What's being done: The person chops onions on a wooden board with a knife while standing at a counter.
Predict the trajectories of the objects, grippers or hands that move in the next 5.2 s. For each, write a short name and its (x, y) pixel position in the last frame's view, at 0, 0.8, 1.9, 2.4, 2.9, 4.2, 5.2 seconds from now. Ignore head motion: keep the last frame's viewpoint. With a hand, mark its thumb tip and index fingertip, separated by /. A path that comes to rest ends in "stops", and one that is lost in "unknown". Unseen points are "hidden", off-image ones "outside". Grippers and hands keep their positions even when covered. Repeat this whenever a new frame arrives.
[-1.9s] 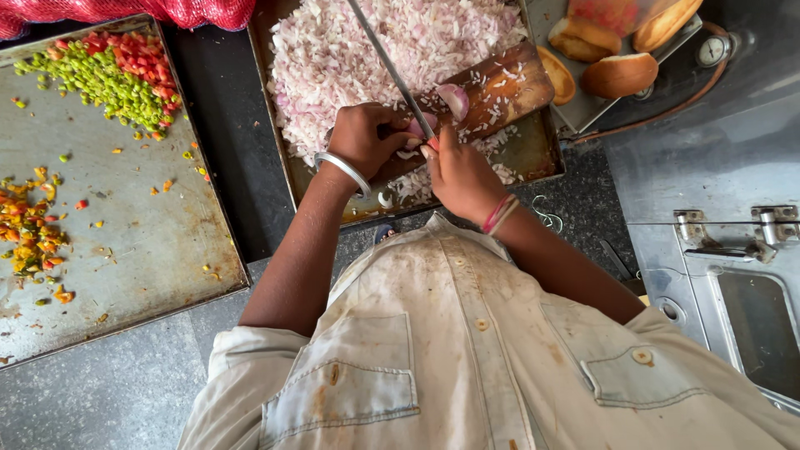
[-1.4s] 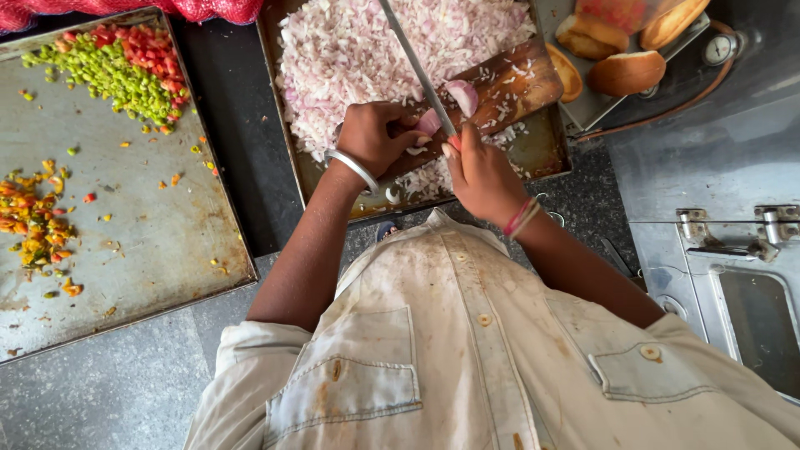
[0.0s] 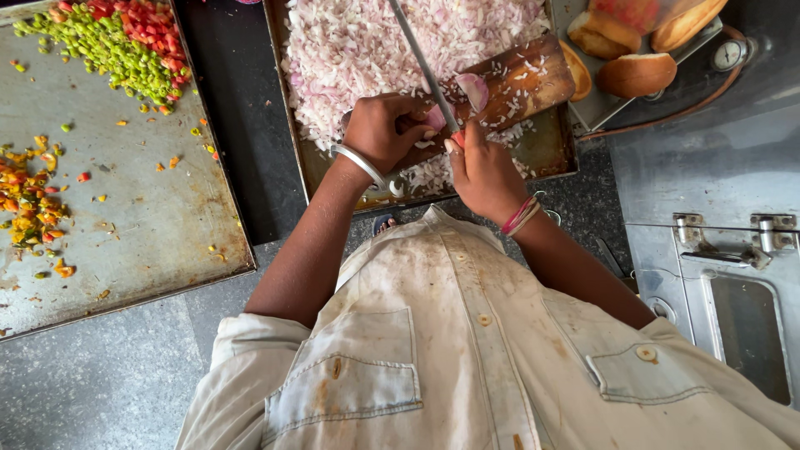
long knife with orange handle: (428, 75) (427, 84) (447, 97) (439, 88) (436, 92) (408, 101) (395, 116)
left hand: (427, 130)/(425, 108) (426, 129)/(420, 115) (425, 127)/(415, 113) (414, 118)/(411, 103) (406, 108)/(386, 73) (409, 150)/(401, 119) (396, 160)/(396, 141)
right hand: (450, 145)/(462, 137) (454, 160)/(466, 149) (468, 181)/(482, 176) (461, 162)/(472, 160) (470, 171)/(462, 186) (452, 183)/(466, 185) (442, 184)/(454, 179)

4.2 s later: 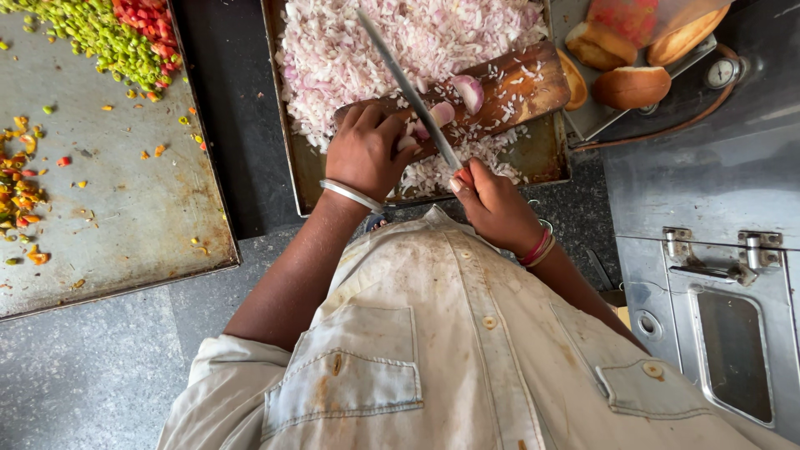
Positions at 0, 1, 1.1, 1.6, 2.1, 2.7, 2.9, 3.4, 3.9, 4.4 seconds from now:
long knife with orange handle: (414, 100) (400, 114) (403, 118) (383, 107) (393, 118) (433, 85) (429, 79) (417, 87) stops
left hand: (413, 149)/(407, 118) (400, 158)/(400, 139) (400, 160)/(399, 141) (398, 156)/(395, 148) (396, 154)/(393, 143) (429, 143)/(420, 120) (427, 141)/(420, 124) (427, 139)/(420, 128) (425, 140)/(418, 132) (423, 133)/(420, 127)
right hand: (455, 183)/(468, 186) (444, 185)/(455, 180) (447, 184)/(461, 176) (429, 176)/(445, 170) (442, 178)/(456, 170) (454, 162)/(472, 158) (448, 160)/(465, 152) (448, 166)/(462, 148) (446, 172)/(459, 164) (442, 160)/(456, 148)

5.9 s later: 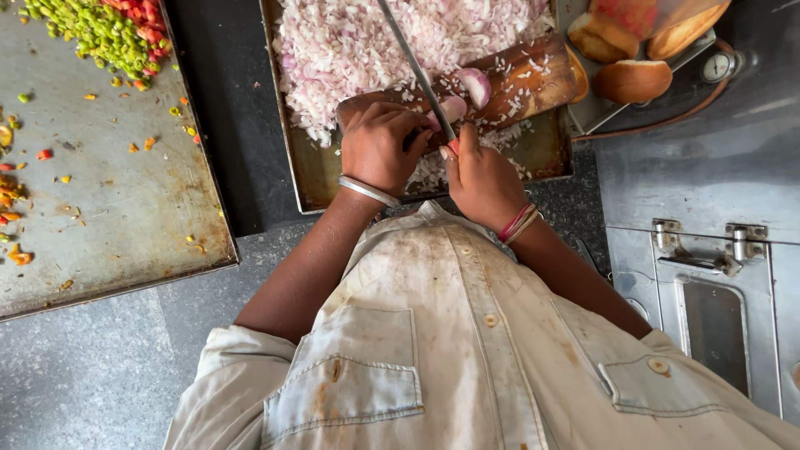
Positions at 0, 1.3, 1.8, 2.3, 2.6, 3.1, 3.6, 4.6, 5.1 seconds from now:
long knife with orange handle: (420, 77) (448, 71) (432, 87) (415, 87) (404, 82) (402, 96) (410, 110) (416, 97) (401, 87)
peeled red onion chunk: (444, 112) (439, 114) (441, 115) (431, 114) (426, 111) (426, 117) (417, 112) (420, 115) (409, 113)
left hand: (425, 134)/(423, 123) (422, 134)/(418, 122) (422, 134)/(418, 122) (417, 136)/(416, 127) (418, 133)/(412, 122) (425, 127)/(412, 115) (424, 131)/(410, 99) (413, 124)/(413, 110) (404, 122)/(407, 114)
right hand: (448, 157)/(463, 142) (468, 157)/(480, 145) (458, 165)/(471, 158) (455, 161)/(469, 149) (449, 159)/(463, 152) (448, 170)/(451, 179) (451, 170)/(452, 182) (458, 169)/(472, 160) (438, 158)/(453, 154)

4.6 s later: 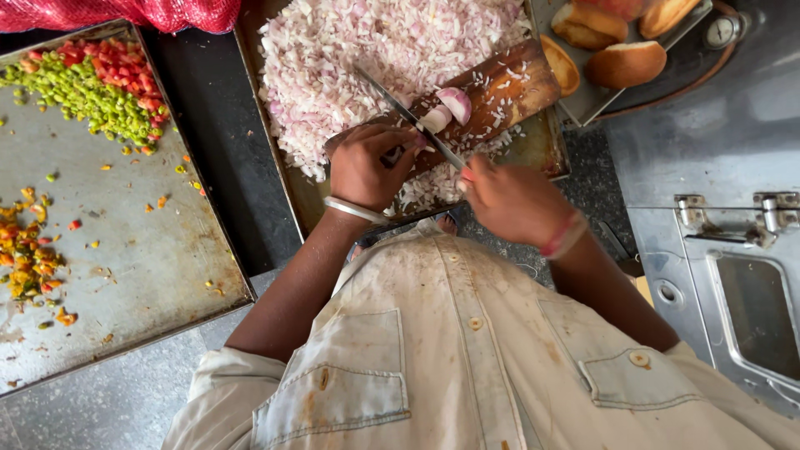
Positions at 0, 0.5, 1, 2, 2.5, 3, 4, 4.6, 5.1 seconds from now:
long knife with orange handle: (415, 122) (399, 115) (399, 115) (405, 114) (401, 116) (388, 121) (384, 123) (388, 113) (377, 124)
left hand: (416, 149)/(414, 136) (407, 149)/(408, 141) (408, 147)/(406, 137) (402, 150)/(403, 139) (398, 153)/(398, 141) (395, 154)/(399, 146) (393, 153)/(396, 145) stops
right hand: (466, 184)/(478, 172) (445, 175)/(460, 168) (453, 179)/(466, 176) (455, 173)/(474, 176) (448, 179)/(463, 183) (435, 187)/(450, 180) (427, 187)/(442, 182) (436, 180)/(447, 183) (426, 190)/(442, 183)

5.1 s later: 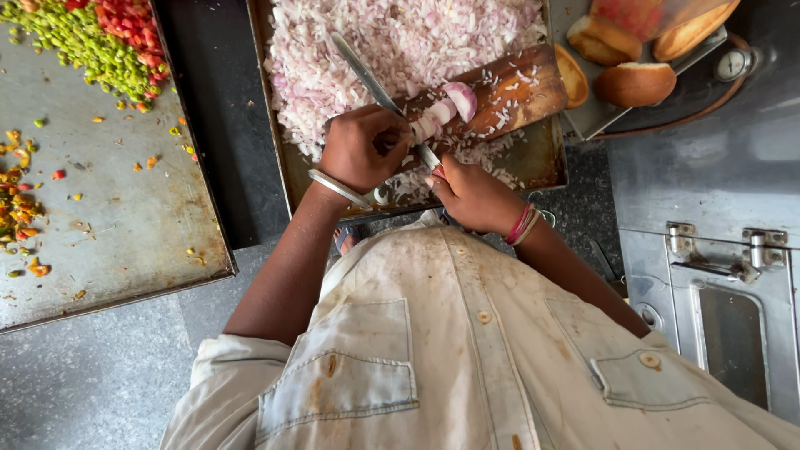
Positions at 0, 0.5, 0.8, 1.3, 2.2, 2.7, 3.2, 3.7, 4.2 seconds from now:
long knife with orange handle: (390, 108) (388, 112) (432, 88) (424, 139) (455, 136) (462, 115) (454, 101) (453, 118) (422, 105)
left hand: (405, 140)/(403, 130) (413, 136)/(406, 121) (414, 140)/(401, 113) (413, 148)/(419, 116) (403, 119)/(350, 56) (433, 156)/(405, 87) (425, 128)/(407, 102) (398, 155)/(397, 114) (421, 146)/(411, 114)
right hand: (430, 181)/(447, 177) (434, 184)/(452, 175) (471, 174)/(488, 167) (448, 182)/(460, 158) (481, 187)/(493, 162) (484, 163)/(499, 138) (487, 159)/(501, 132) (475, 165)/(490, 139) (469, 178)/(479, 158)

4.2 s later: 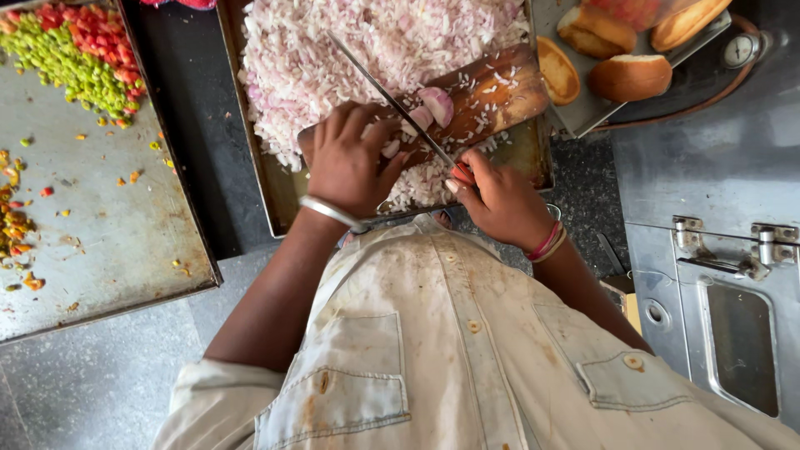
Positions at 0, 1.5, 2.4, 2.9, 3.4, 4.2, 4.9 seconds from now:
long knife with orange handle: (404, 115) (408, 108) (425, 92) (410, 117) (405, 120) (400, 112) (407, 109)
peeled red onion chunk: (398, 135) (417, 134) (391, 137) (396, 139) (398, 140) stops
left hand: (404, 156)/(393, 124) (415, 143)/(414, 144) (387, 137)/(361, 100) (393, 160)/(394, 117) (401, 153)/(396, 126) (393, 143)/(394, 137) (394, 148)/(394, 141)
right hand: (452, 185)/(461, 166) (439, 172)/(454, 167) (466, 176)/(472, 181) (454, 181)/(467, 173) (450, 181)/(465, 176) (442, 185)/(455, 174) (443, 178)/(461, 175)

